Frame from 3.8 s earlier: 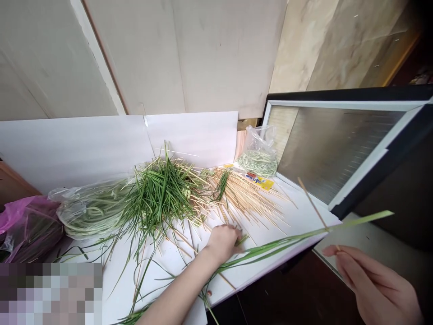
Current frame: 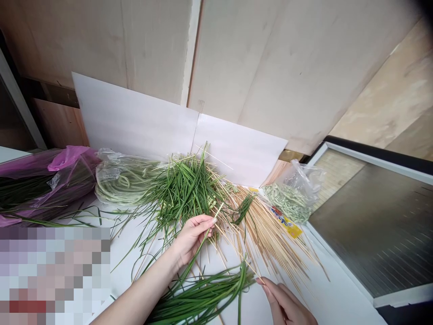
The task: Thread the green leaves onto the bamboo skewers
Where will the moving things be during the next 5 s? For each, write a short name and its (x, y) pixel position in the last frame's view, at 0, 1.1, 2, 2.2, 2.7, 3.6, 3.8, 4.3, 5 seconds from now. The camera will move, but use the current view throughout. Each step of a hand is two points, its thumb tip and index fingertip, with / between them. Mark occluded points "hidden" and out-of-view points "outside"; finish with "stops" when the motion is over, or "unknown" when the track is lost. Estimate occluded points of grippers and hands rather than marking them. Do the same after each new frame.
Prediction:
bamboo skewer: hidden hidden hidden hidden hidden (235, 259) (234, 260) (247, 266) (260, 272)
long green chive leaf: hidden hidden hidden hidden hidden (234, 290) (234, 292) (240, 297) (246, 304)
long green chive leaf: (192, 262) (192, 262) (194, 262) (194, 262) (196, 263) (206, 276) (205, 277) (210, 283) (216, 289)
left hand: (216, 222)/(214, 222) (217, 223)/(214, 222) (218, 226)/(213, 225) (217, 222)/(215, 224) (220, 225)/(217, 226) (235, 256)/(229, 253) (234, 255)/(230, 251) (240, 292)/(240, 276) (222, 226)/(222, 224)

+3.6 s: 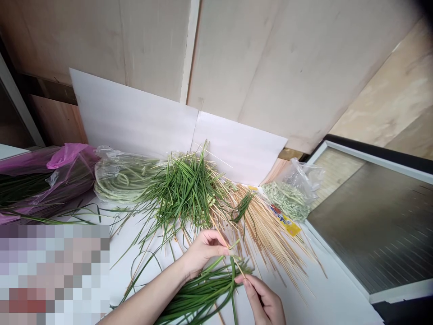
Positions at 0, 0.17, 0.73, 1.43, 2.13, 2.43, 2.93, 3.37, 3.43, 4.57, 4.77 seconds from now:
bamboo skewer: (233, 256) (233, 258) (245, 263) (259, 269) (243, 260) (242, 260) (242, 259) (241, 260) (241, 260) (245, 263) (244, 265)
long green chive leaf: (233, 287) (232, 289) (238, 294) (245, 300) (234, 297) (233, 296) (233, 296) (230, 297) (230, 297) (233, 302) (233, 305)
long green chive leaf: (204, 273) (204, 274) (209, 280) (215, 285) (211, 276) (211, 276) (211, 274) (209, 275) (209, 276) (211, 281) (211, 284)
long green chive leaf: hidden hidden hidden (196, 255) (197, 257) (196, 257) (197, 259) (205, 264) (205, 264) (210, 277) (209, 281)
left hand: (234, 254)/(228, 250) (233, 252)/(229, 249) (238, 288)/(239, 274) (221, 224)/(221, 222) (220, 222)/(219, 228) (220, 223)/(218, 227) (221, 225)/(219, 229) (228, 234)/(223, 239) (229, 236)/(223, 240) (217, 217)/(233, 238) (213, 241)/(226, 241)

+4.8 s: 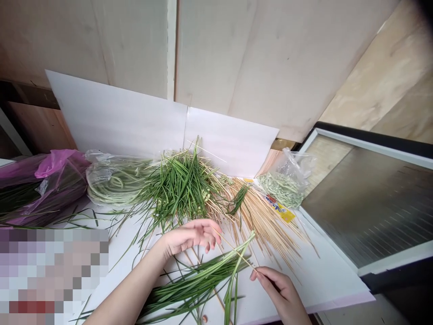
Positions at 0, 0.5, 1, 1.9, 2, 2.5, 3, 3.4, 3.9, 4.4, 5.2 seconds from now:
bamboo skewer: (238, 253) (233, 249) (235, 245) (236, 237) (237, 238) (235, 240) (235, 240) (235, 240) (232, 239) (233, 239) (240, 243)
long green chive leaf: (229, 289) (226, 285) (228, 282) (232, 276) (232, 276) (232, 279) (232, 282) (232, 282) (230, 280) (231, 281) (233, 282)
long green chive leaf: (208, 273) (204, 272) (207, 268) (209, 262) (209, 263) (209, 265) (209, 268) stops
long green chive leaf: (206, 270) (201, 271) (203, 266) (206, 259) (207, 259) (207, 263) (206, 265) (206, 265) (206, 264) (207, 263) (207, 267)
long green chive leaf: hidden hidden hidden (198, 248) (198, 249) (196, 251) (193, 253) (193, 254) (193, 252) (194, 252) (209, 265)
left hand: (206, 233)/(219, 232) (223, 256)/(224, 254) (226, 241)/(225, 236) (215, 216)/(213, 214) (218, 218)/(214, 217) (216, 213)/(215, 215) (216, 215)/(216, 216) (216, 216)/(215, 219) (217, 215)/(215, 215) (220, 215)/(217, 214) (238, 231)/(230, 234)
right hand: (257, 270)/(251, 281) (252, 267)/(245, 275) (254, 263)/(247, 270) (257, 258)/(249, 263) (259, 259)/(250, 263) (258, 263)/(250, 268) (258, 263)/(249, 267) (257, 263)/(249, 270) (255, 262)/(246, 267) (256, 261)/(245, 262) (258, 261)/(247, 262)

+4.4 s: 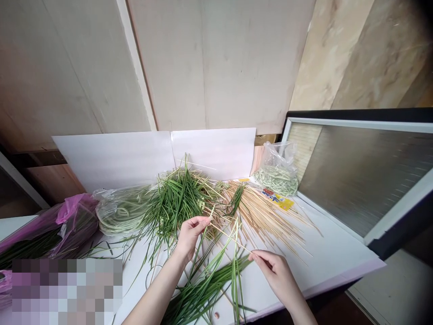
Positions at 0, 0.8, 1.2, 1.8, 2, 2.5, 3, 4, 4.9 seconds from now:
bamboo skewer: (231, 239) (238, 241) (253, 244) (248, 239) (245, 238) stops
long green chive leaf: (235, 278) (237, 279) (246, 275) (242, 275) stops
long green chive leaf: (213, 269) (214, 271) (225, 266) (222, 265) (219, 265) stops
long green chive leaf: (210, 266) (211, 270) (222, 263) (218, 264) stops
long green chive leaf: (194, 257) (209, 266) (219, 261) (217, 260) (215, 259) (214, 260) (214, 260) (213, 261) (214, 264)
long green chive leaf: hidden hidden hidden (205, 252) (203, 251) (203, 253) (203, 253) (200, 254) (211, 261)
left hand: (212, 220)/(211, 220) (229, 230)/(225, 235) (228, 231)/(224, 228) (215, 214)/(218, 215) (214, 214)/(215, 213) (216, 214)/(214, 219) (217, 216)/(215, 216) (216, 216)/(215, 218) (233, 228)/(229, 232)
right hand: (253, 254)/(246, 258) (255, 254)/(248, 258) (270, 250)/(266, 258) (264, 253)/(259, 259) (261, 253)/(257, 260) stops

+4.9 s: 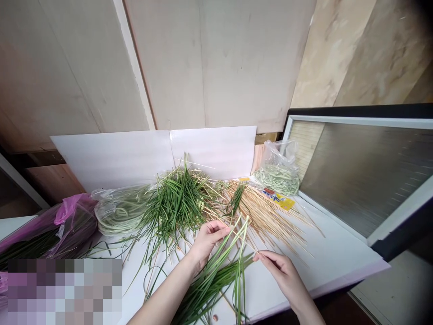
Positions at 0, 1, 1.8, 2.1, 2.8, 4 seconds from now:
bamboo skewer: (244, 240) (253, 244) (239, 241) (238, 241) (238, 241) (236, 239)
left hand: (232, 229)/(228, 233) (238, 241)/(231, 236) (216, 213)/(215, 211) (215, 213)/(215, 211) (217, 216)/(216, 214) (217, 215)/(216, 217)
right hand: (260, 254)/(254, 260) (271, 254)/(266, 263) (260, 256)/(255, 265) (261, 256)/(255, 265) (260, 256)/(256, 265) (254, 253)/(251, 263)

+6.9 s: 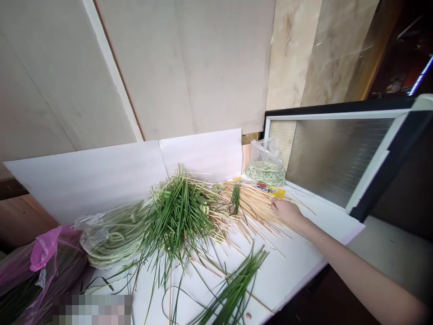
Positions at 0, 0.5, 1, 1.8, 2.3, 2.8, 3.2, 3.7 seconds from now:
bamboo skewer: (269, 202) (275, 247) (294, 250) (250, 243) (248, 247) stops
long green chive leaf: hidden hidden hidden (225, 271) (217, 266) stops
right hand: (268, 204)/(272, 204) (293, 251)/(296, 271) (303, 266)/(302, 279) (271, 259)/(263, 257) (272, 261)/(263, 260) (271, 261)/(262, 261) (267, 260)/(258, 258) (269, 259)/(258, 256)

